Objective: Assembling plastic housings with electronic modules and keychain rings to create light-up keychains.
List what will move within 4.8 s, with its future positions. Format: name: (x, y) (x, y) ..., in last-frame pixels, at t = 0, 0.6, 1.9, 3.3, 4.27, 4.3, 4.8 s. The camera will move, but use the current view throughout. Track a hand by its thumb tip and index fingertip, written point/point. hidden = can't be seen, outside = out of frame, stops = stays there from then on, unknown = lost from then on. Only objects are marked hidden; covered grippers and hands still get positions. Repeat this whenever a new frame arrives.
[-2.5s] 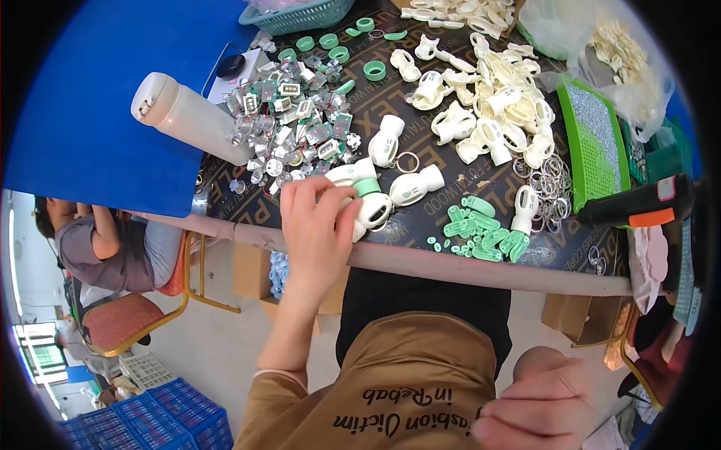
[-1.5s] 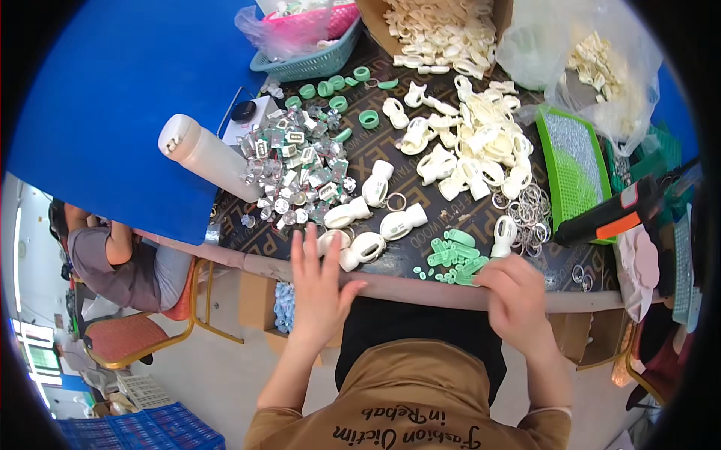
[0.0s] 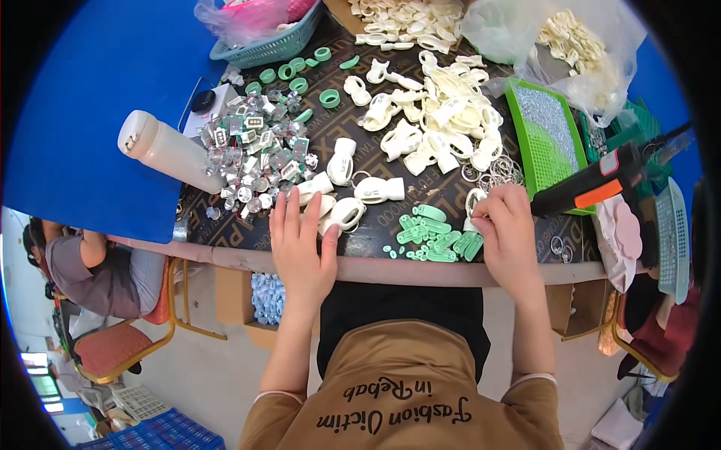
black and orange electric screwdriver: (588, 182) (588, 182) (634, 160) (586, 125) (583, 118) stops
LED and battery module with reflector: hidden hidden hidden hidden (481, 256) (484, 259) (543, 257)
right hand: (482, 222)/(486, 215) (504, 220)/(509, 201) (601, 164)/(635, 134) (564, 143)/(589, 125) (470, 272)/(476, 241) (475, 271)/(479, 243) (545, 259)/(545, 236)

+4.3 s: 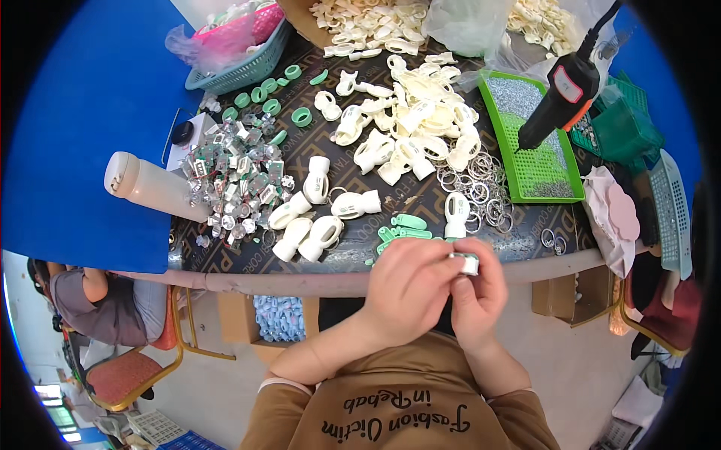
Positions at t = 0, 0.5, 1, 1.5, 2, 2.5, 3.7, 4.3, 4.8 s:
LED and battery module with reflector: (465, 263) (533, 252) (490, 244) (411, 261) (409, 267) (418, 280) (393, 270) (422, 261) (408, 269)
cream housing half with battery opening: (456, 214) (452, 224) (445, 237) (400, 263) (401, 270) (414, 284) (411, 287) (405, 277) (402, 267)
left hand: (444, 273)/(455, 258) (465, 215)/(459, 192) (440, 255)/(441, 196) (411, 292)/(396, 232) (411, 298)/(397, 241) (418, 299)/(402, 260) (415, 299)/(432, 280) (409, 278)/(415, 275) (410, 279)/(412, 250)
right hand: (458, 276)/(460, 247) (534, 255)/(533, 230) (491, 257)/(502, 236) (431, 273)/(432, 260) (425, 283)/(425, 266) (422, 293)/(425, 267) (401, 240)/(388, 251) (437, 258)/(440, 252) (434, 263)/(432, 256)

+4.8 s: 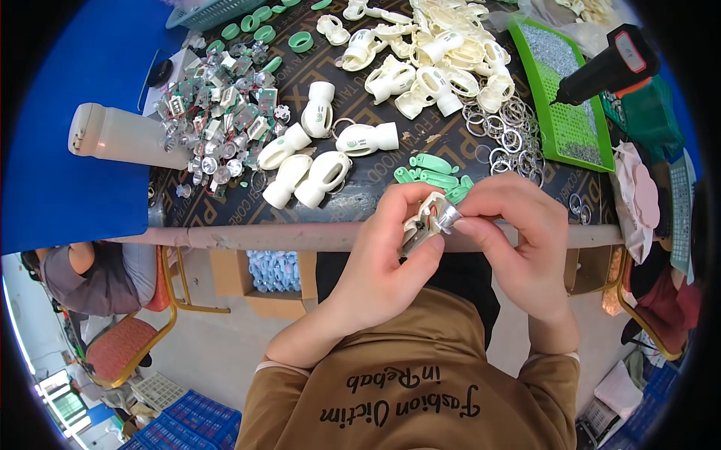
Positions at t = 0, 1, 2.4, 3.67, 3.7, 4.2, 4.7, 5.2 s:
LED and battery module with reflector: (434, 224) (424, 252) (428, 250) (429, 216) (428, 216) (414, 231) (421, 269) (416, 329)
cream housing half with battery opening: (424, 219) (415, 246) (418, 248) (419, 227) (419, 227) (402, 234) (405, 267) (406, 332)
left hand: (434, 236)/(437, 199) (427, 262)/(425, 213) (434, 267)/(430, 223) (427, 235)/(434, 202) (426, 234)/(433, 201) (424, 238)/(422, 212) (421, 279)/(420, 241) (401, 321)/(419, 275)
right hand: (469, 219)/(469, 210) (449, 253)/(462, 232) (447, 261)/(472, 230) (442, 204)/(443, 206) (441, 205)/(442, 206) (434, 231)/(438, 208) (434, 273)/(440, 239) (425, 313)/(420, 296)

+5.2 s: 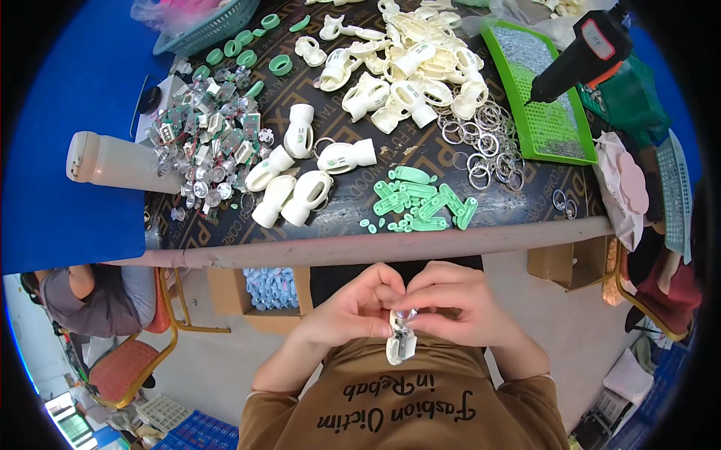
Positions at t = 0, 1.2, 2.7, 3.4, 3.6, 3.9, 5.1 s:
LED and battery module with reflector: (404, 335) (347, 234) (340, 223) (338, 219) (348, 215) (379, 201) (395, 205)
cream housing half with battery opening: (395, 339) (353, 242) (348, 228) (346, 225) (356, 221) (384, 206) (393, 209)
left hand: (390, 329)/(404, 284) (335, 255)/(318, 223) (327, 248)/(311, 218) (321, 247)/(309, 215) (332, 245)/(318, 214) (370, 241)/(354, 212) (391, 256)/(377, 232)
right hand: (413, 320)/(405, 303) (466, 167)/(471, 158) (462, 203)/(457, 197) (430, 207)/(415, 200) (428, 205)/(417, 199) (415, 229)/(423, 213) (425, 244)/(423, 216)

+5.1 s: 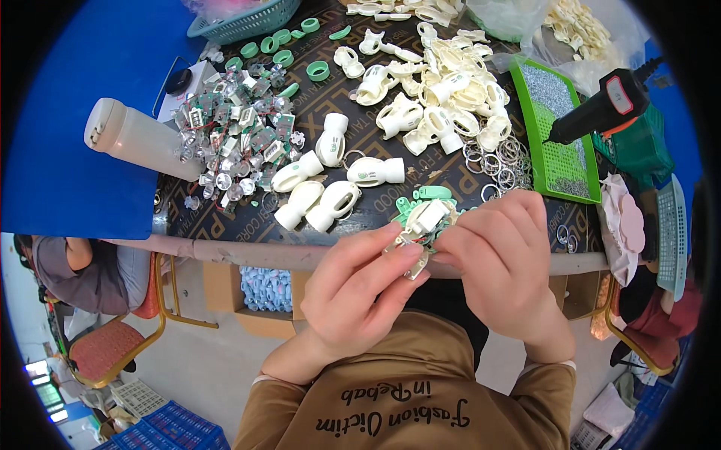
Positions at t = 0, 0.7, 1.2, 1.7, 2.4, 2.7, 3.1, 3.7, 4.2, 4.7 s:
LED and battery module with reflector: (426, 225) (398, 212) (400, 212) (385, 222) (434, 251) (414, 254) (414, 254) hidden hidden hidden
cream housing half with battery opening: (424, 228) (404, 217) (406, 216) (396, 218) (440, 249) (422, 257) (448, 260) (443, 260) (406, 289) (390, 239)
cream housing half with oval slot: (371, 43) (371, 43) (377, 34) (472, 154) (488, 266) (462, 248) (450, 248) (443, 253) (407, 283) (392, 234)
small green button: (429, 250) hidden hidden hidden (445, 267) hidden hidden hidden hidden hidden
left hand: (414, 271)/(410, 247) (387, 241)/(380, 215) (388, 242)/(379, 220) (375, 248)/(359, 213) (417, 281)/(391, 231) (423, 280)/(393, 225) (425, 279)/(399, 223) (424, 282)/(419, 242) (420, 304)/(424, 255) (415, 261)/(409, 212)
right hand: (448, 263)/(452, 237) (434, 105)/(426, 96) (379, 30)/(367, 24) (488, 169)/(489, 137) (508, 272)/(523, 242) (488, 260)/(494, 225) (479, 258)/(481, 225) (458, 261)/(449, 229) (469, 254)/(464, 237) (497, 184)/(505, 182)

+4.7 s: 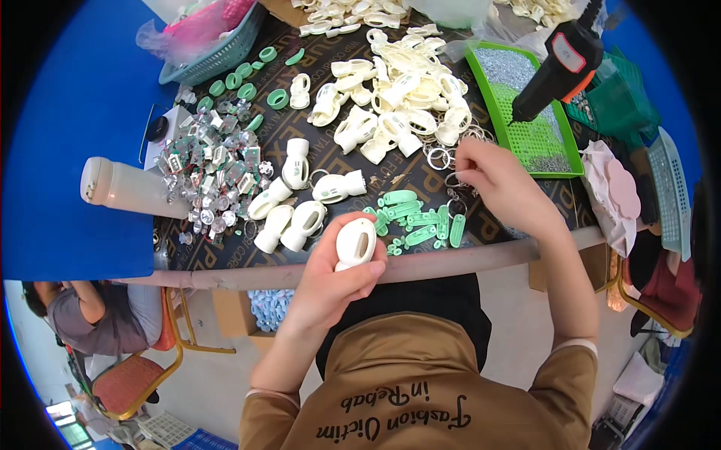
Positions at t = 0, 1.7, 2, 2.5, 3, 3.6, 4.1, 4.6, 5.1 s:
cream housing half with battery opening: (356, 249) (368, 225) (359, 225) (365, 240) (382, 265) (382, 262) (377, 253) (404, 268) (406, 279)
cream housing half with oval slot: (355, 244) (361, 224) (351, 224) (358, 239) (372, 280) (377, 281) (373, 269) (399, 262) (397, 289)
metal keyring with short chain: (464, 180) (425, 219) (431, 230) (418, 255) (399, 263) (425, 275) (403, 260) hidden hidden
left hand: (382, 267)/(373, 221) (401, 242)/(379, 192) (395, 242)/(367, 190) (379, 251)/(377, 202) (360, 296)/(393, 232) (391, 302)/(389, 238) (384, 285)/(387, 236) (422, 298)/(394, 214) (404, 296)/(396, 259)
right hand: (464, 176)/(470, 173) (443, 206)/(446, 203) (442, 225)/(431, 210) (420, 258)/(421, 250) (417, 270)/(424, 256) (428, 282)/(435, 278) (417, 268)/(420, 268) (416, 268)/(407, 239) (410, 294)/(409, 253)

